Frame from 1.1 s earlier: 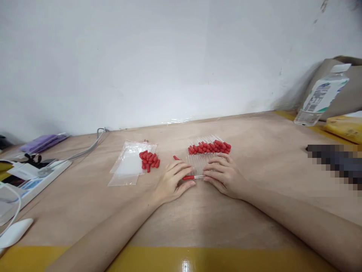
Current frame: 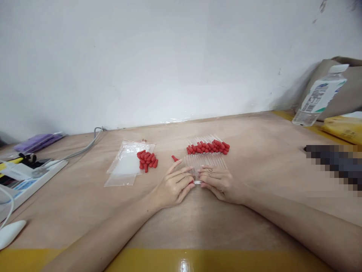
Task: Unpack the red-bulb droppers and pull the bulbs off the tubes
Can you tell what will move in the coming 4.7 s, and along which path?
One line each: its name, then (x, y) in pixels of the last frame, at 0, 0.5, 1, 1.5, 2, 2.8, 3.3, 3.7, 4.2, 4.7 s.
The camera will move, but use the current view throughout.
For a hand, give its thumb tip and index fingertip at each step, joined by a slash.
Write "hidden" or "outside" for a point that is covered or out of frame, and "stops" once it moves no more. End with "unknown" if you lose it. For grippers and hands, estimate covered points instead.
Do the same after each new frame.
red rubber bulb: (190, 183) (189, 183) (170, 158) hidden hidden (163, 159) stops
clear dropper tube: (199, 182) (199, 183) (206, 158) hidden hidden hidden hidden hidden hidden hidden
red rubber bulb: (175, 159) (175, 159) (175, 159) (175, 159) (174, 161) (166, 161) stops
red rubber bulb: (188, 150) (188, 150) (188, 150) (188, 150) (188, 150) (194, 146) (184, 156) (191, 176) (193, 179) (194, 180)
clear dropper tube: hidden hidden hidden hidden hidden hidden (191, 149) (205, 177) (201, 179) (201, 180)
left hand: (192, 185)/(195, 183) (191, 186)/(194, 186) (168, 163)/(172, 157) (166, 160)/(166, 160) (175, 165)/(176, 159) (201, 144)/(195, 146) (179, 159)/(178, 160) (182, 176)/(184, 175) (196, 183)/(199, 177) (196, 182)/(199, 178)
right hand: (203, 186)/(198, 184) (206, 187)/(199, 184) (212, 166)/(207, 161) (209, 166)/(207, 166) (202, 179)/(201, 165) (214, 163)/(211, 163) (215, 163)/(211, 153) (206, 181)/(201, 169) (204, 182)/(200, 177) (204, 181)/(200, 180)

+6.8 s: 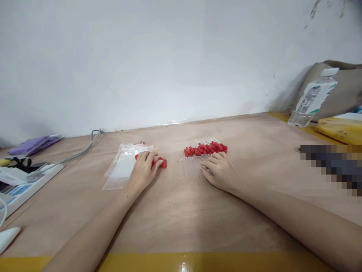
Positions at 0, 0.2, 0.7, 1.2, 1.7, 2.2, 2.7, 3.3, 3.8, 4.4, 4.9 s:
red rubber bulb: (186, 153) (186, 153) (187, 150) (177, 160) (189, 180) (192, 183) (192, 185) stops
clear dropper tube: hidden hidden hidden (186, 152) (202, 180) (198, 182) (199, 185) stops
left hand: (161, 160)/(159, 157) (172, 159)/(170, 156) (192, 152)/(186, 152) (175, 164)/(175, 165) (185, 186)/(188, 179) (193, 186)/(198, 181) (194, 187)/(197, 186) (192, 190)/(195, 192) (192, 189)/(194, 189) (193, 188)/(195, 186) (191, 188)/(194, 191)
right hand: (203, 166)/(203, 167) (195, 178)/(200, 168) (200, 185)/(200, 172) (205, 176)/(204, 159) (204, 182)/(200, 178) (199, 185)/(196, 181) (201, 187)/(200, 189) (202, 191)/(201, 190) (203, 189)/(199, 187) (200, 187)/(199, 189) (203, 189)/(199, 187)

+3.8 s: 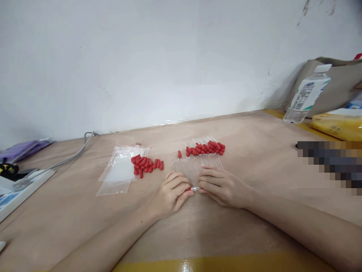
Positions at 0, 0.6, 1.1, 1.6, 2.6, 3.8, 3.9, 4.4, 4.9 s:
red rubber bulb: (188, 189) (191, 189) (189, 190) (187, 190) (144, 159) hidden hidden hidden hidden
clear dropper tube: (197, 189) (197, 188) (197, 189) (198, 189) (199, 170) hidden hidden hidden hidden
red rubber bulb: (179, 154) (179, 154) (179, 154) (179, 154) (179, 154) (168, 150) (167, 150) (183, 179) (188, 181)
clear dropper tube: hidden hidden hidden hidden hidden (179, 147) (173, 145) (197, 177) (195, 181)
left hand: (191, 191)/(193, 191) (191, 190)/(194, 188) (190, 190)/(193, 193) (188, 190)/(191, 192) (148, 160)/(148, 159) (177, 150)/(172, 156) (171, 150)/(167, 155) (181, 182)/(181, 180) (190, 185)/(194, 179)
right hand: (203, 191)/(198, 189) (199, 189)/(198, 191) (203, 191)/(198, 189) (208, 189)/(202, 187) (199, 173)/(198, 172) (198, 184)/(194, 173) (199, 181)/(195, 168) (202, 179)/(197, 171) (200, 183)/(196, 178)

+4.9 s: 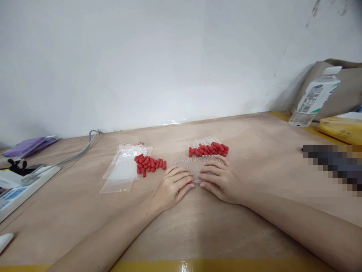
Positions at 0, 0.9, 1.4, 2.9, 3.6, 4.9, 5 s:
red rubber bulb: (191, 182) (188, 187) (155, 153) hidden hidden hidden hidden
clear dropper tube: (198, 182) (198, 187) (204, 156) hidden hidden hidden hidden
red rubber bulb: hidden hidden hidden hidden (190, 147) (193, 181) (193, 183)
clear dropper tube: hidden hidden hidden hidden (195, 142) (201, 179) (200, 182)
left hand: (192, 186)/(196, 180) (191, 190)/(195, 187) (155, 158)/(159, 153) (168, 162)/(167, 160) (190, 151)/(192, 149) (195, 185)/(197, 179) (195, 185)/(198, 180)
right hand: (202, 184)/(199, 179) (205, 188)/(199, 187) (213, 164)/(207, 157) (200, 182)/(198, 176) (203, 179)/(202, 178) (202, 181)/(200, 180) (201, 183)/(198, 179)

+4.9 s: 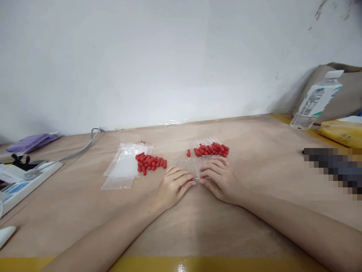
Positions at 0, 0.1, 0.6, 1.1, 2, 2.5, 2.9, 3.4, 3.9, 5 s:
red rubber bulb: (193, 180) (193, 181) (192, 183) (191, 186) (192, 184) (192, 187) (191, 189) (170, 162) (148, 151) hidden
clear dropper tube: (201, 178) (200, 181) (200, 183) (199, 186) (198, 184) (200, 187) (201, 189) (210, 165) hidden hidden
left hand: (195, 184)/(197, 178) (195, 184)/(198, 179) (194, 186)/(197, 184) (193, 188)/(196, 189) (195, 189)/(196, 182) (194, 191)/(190, 189) (192, 192)/(188, 194) (166, 165)/(170, 162) (149, 154)/(147, 148) (189, 155)/(183, 155)
right hand: (202, 181)/(200, 179) (201, 182)/(198, 178) (203, 185)/(200, 185) (203, 188)/(199, 186) (201, 186)/(197, 183) (203, 188)/(201, 186) (206, 190)/(201, 187) (216, 167)/(212, 161) (208, 167)/(206, 167) (201, 181)/(199, 169)

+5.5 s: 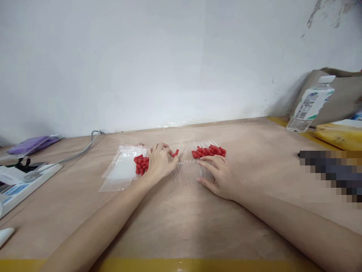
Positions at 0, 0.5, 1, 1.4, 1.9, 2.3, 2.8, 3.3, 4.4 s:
red rubber bulb: (176, 153) (183, 179) (187, 181) (186, 184) (184, 184) (149, 150) (141, 154) hidden hidden
clear dropper tube: (181, 146) (197, 177) (194, 180) (193, 183) (193, 185) (198, 158) hidden hidden hidden
red-bulb dropper: hidden hidden hidden hidden hidden (193, 154) (193, 154) (193, 154) (191, 147)
left hand: (177, 156)/(174, 158) (180, 181)/(179, 179) (189, 184)/(191, 180) (189, 186)/(190, 184) (185, 186)/(186, 187) (149, 154)/(153, 150) (141, 154)/(136, 152) (137, 149)/(134, 148) (189, 151)/(186, 154)
right hand: (200, 179)/(198, 163) (199, 179)/(195, 169) (194, 183)/(190, 178) (196, 185)/(193, 186) (202, 185)/(197, 184) (208, 163)/(202, 158) (198, 174)/(197, 171) (194, 186)/(195, 172) (208, 168)/(204, 160)

